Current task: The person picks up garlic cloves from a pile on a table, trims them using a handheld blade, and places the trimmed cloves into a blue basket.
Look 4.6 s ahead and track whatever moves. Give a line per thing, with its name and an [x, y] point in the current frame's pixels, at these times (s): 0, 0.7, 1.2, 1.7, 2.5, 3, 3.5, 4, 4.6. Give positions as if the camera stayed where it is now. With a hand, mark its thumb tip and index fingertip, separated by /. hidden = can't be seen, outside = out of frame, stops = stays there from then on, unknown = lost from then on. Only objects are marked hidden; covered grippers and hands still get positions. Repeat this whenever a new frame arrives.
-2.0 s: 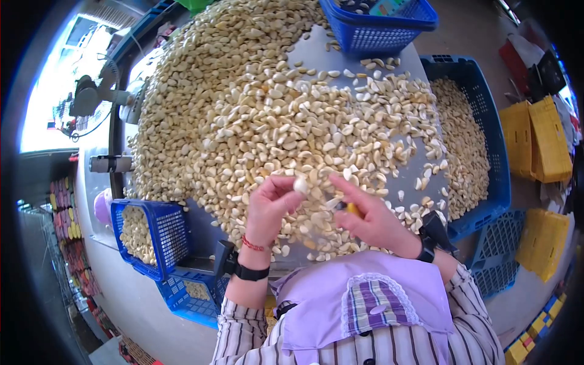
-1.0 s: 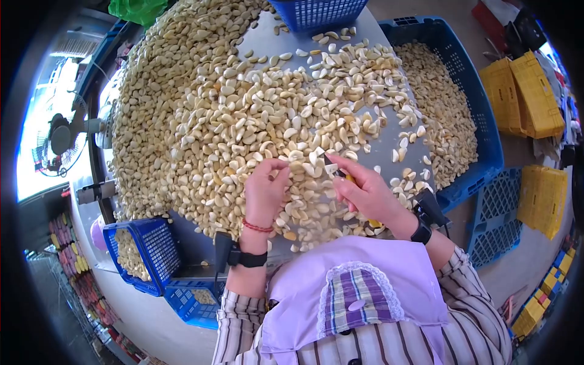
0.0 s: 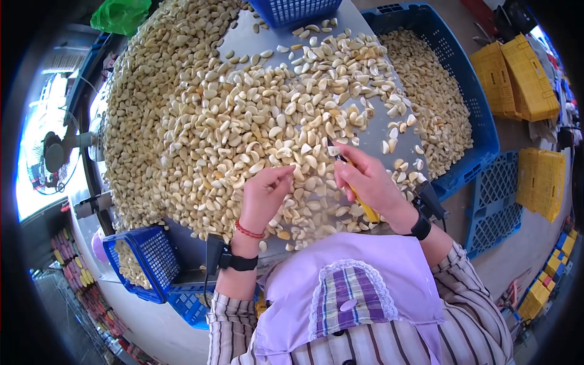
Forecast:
yellow utility knife: [356, 190] [342, 189] [331, 186] [374, 186] [368, 185] [346, 184] [363, 185] [365, 185] [386, 173]
handful of garlic cloves: hidden [299, 171] [290, 211] hidden hidden [301, 179] hidden hidden hidden
left hand: [294, 182]/[291, 165] [295, 183]/[289, 174] [287, 205]/[284, 198] [313, 168]/[312, 157] [302, 145]/[295, 142] [321, 175]/[316, 162] [276, 115]/[270, 117] [287, 123]/[280, 122] [313, 122]/[310, 103]
right hand: [338, 166]/[331, 147] [331, 195]/[320, 158] [331, 192]/[316, 164] [364, 156]/[353, 133] [357, 158]/[344, 140] [335, 183]/[322, 155] [353, 156]/[340, 139] [355, 159]/[344, 141] [386, 134]/[372, 119]

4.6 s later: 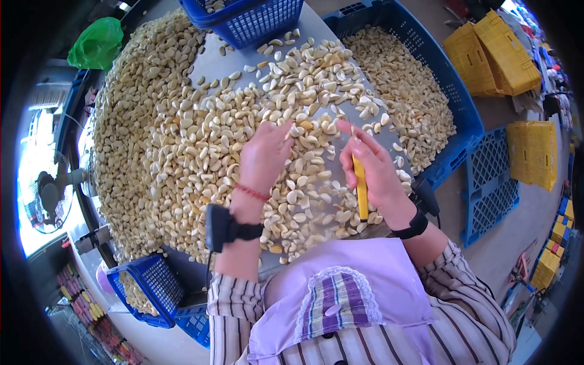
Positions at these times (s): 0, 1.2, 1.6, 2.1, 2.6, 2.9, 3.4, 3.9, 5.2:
yellow utility knife: [360, 179] [368, 162] [367, 159] [383, 151] [383, 163] [374, 174] [353, 194] [305, 216] [218, 265]
handful of garlic cloves: hidden hidden hidden hidden hidden hidden hidden [266, 217] [200, 259]
left hand: [284, 138]/[279, 119] [296, 81]/[296, 85] [313, 105]/[310, 98] [331, 193]/[340, 182] [243, 144]/[239, 133] [275, 155]/[274, 155] [266, 166]/[263, 162] [281, 214]/[267, 210] [196, 259]/[198, 253]
right hand: [354, 141]/[339, 127] [364, 130]/[348, 121] [364, 126]/[350, 119] [386, 114]/[370, 107] [387, 122]/[369, 114] [373, 131]/[356, 125] [339, 165]/[327, 152] [297, 230]/[283, 188] [212, 273]/[204, 242]

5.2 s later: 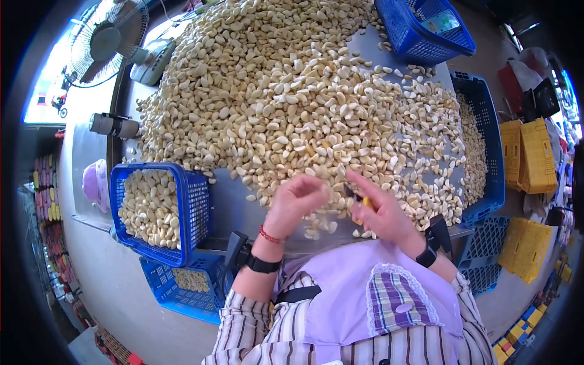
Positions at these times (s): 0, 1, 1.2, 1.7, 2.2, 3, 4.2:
yellow utility knife: [363, 200] [346, 210] [358, 212] [363, 196] [367, 196] [353, 190] [392, 182]
handful of garlic cloves: [321, 192] [320, 183] [281, 183] [258, 145] [282, 159] [328, 184] [289, 120]
left hand: [319, 189]/[318, 185] [314, 191]/[311, 180] [273, 175]/[286, 171] [254, 146]/[257, 136] [226, 114]/[219, 114] [321, 185]/[329, 178] [285, 120]/[286, 111]
right hand: [355, 206]/[351, 174] [333, 195]/[326, 171] [345, 191]/[333, 170] [351, 178]/[342, 157] [354, 180]/[345, 160] [345, 199]/[332, 165] [387, 158]/[375, 143]

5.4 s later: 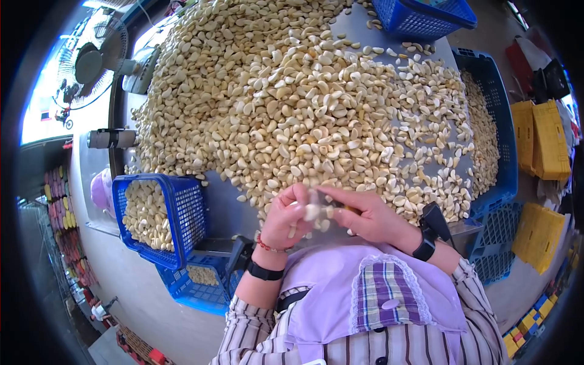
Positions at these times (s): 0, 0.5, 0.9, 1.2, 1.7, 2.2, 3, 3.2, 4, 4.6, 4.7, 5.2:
yellow utility knife: [341, 206] [360, 194] [353, 198] [349, 200] [342, 209] [379, 196] [342, 193] [347, 187] [344, 190] [337, 204] [351, 205] [343, 198]
handful of garlic cloves: [308, 212] [302, 193] [297, 180] [303, 197] [299, 201] [129, 242] hidden hidden hidden hidden hidden hidden
handful of garlic cloves: hidden hidden hidden hidden hidden hidden hidden hidden hidden [309, 206] [244, 205] [247, 189]
left hand: [294, 202]/[298, 201] [260, 134]/[254, 123] [309, 185]/[307, 169] [323, 201]/[320, 185] [317, 204]/[312, 193] [116, 233]/[115, 228] [249, 159]/[246, 160] [268, 131]/[259, 126] [240, 177]/[238, 176] [300, 209]/[294, 203] [235, 209]/[244, 203] [261, 197]/[257, 195]
right hand: [334, 216]/[320, 185] [350, 195]/[338, 168] [340, 209]/[337, 169] [339, 209]/[330, 172] [333, 221]/[321, 180] [368, 177]/[357, 153] [332, 200]/[322, 169] [337, 193]/[329, 167] [337, 197]/[328, 173] [331, 214]/[316, 187] [339, 197]/[324, 174] [336, 205]/[323, 179]

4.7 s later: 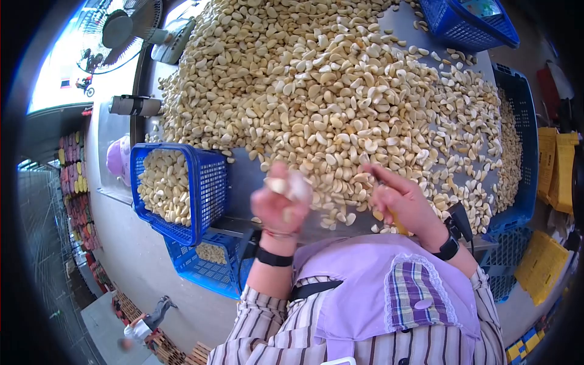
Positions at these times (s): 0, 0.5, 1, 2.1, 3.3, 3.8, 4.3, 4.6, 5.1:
yellow utility knife: [388, 203] [381, 194] [384, 191] [373, 231] [425, 213] [405, 209] [404, 205] [409, 205] [428, 211]
handful of garlic cloves: [281, 187] [278, 172] [257, 189] [330, 209] [140, 195] hidden hidden hidden hidden
left hand: [271, 190]/[281, 185] [292, 181]/[288, 179] [251, 171]/[259, 167] [336, 214]/[338, 204] [139, 195]/[132, 191] [308, 190]/[298, 189] [307, 167]/[300, 162] [312, 156]/[302, 147] [370, 159]/[366, 153]
right hand: [378, 192]/[365, 166] [373, 200]/[363, 171] [375, 199]/[364, 169] [362, 243]/[356, 192] [425, 194]/[421, 162] [397, 203]/[393, 171] [397, 203]/[393, 172] [401, 201]/[398, 170] [432, 186]/[427, 159]

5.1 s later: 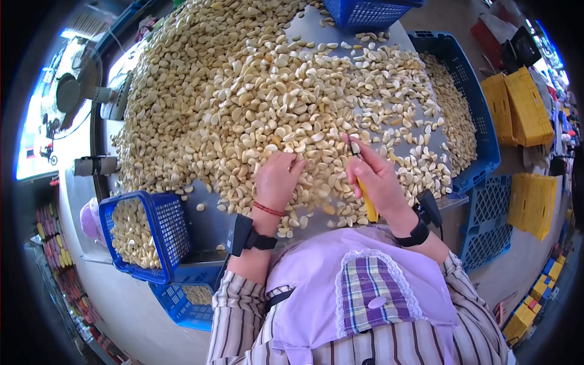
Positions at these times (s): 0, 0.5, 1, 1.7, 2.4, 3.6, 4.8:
yellow utility knife: [363, 186] [345, 184] [326, 194] [354, 188] [356, 183] [338, 172] [353, 177]
handful of garlic cloves: hidden [295, 168] [293, 193] [264, 167] [244, 148] [279, 150] [277, 159]
left hand: [298, 159]/[293, 154] [289, 170]/[291, 159] [306, 196]/[299, 186] [244, 164]/[240, 160] [248, 145]/[245, 139] [299, 155]/[286, 148] [263, 148]/[277, 147]
right hand: [356, 161]/[347, 139] [334, 194]/[328, 153] [321, 202]/[306, 172] [341, 167]/[322, 153] [345, 162]/[328, 149] [331, 176]/[329, 147] [342, 162]/[332, 143]

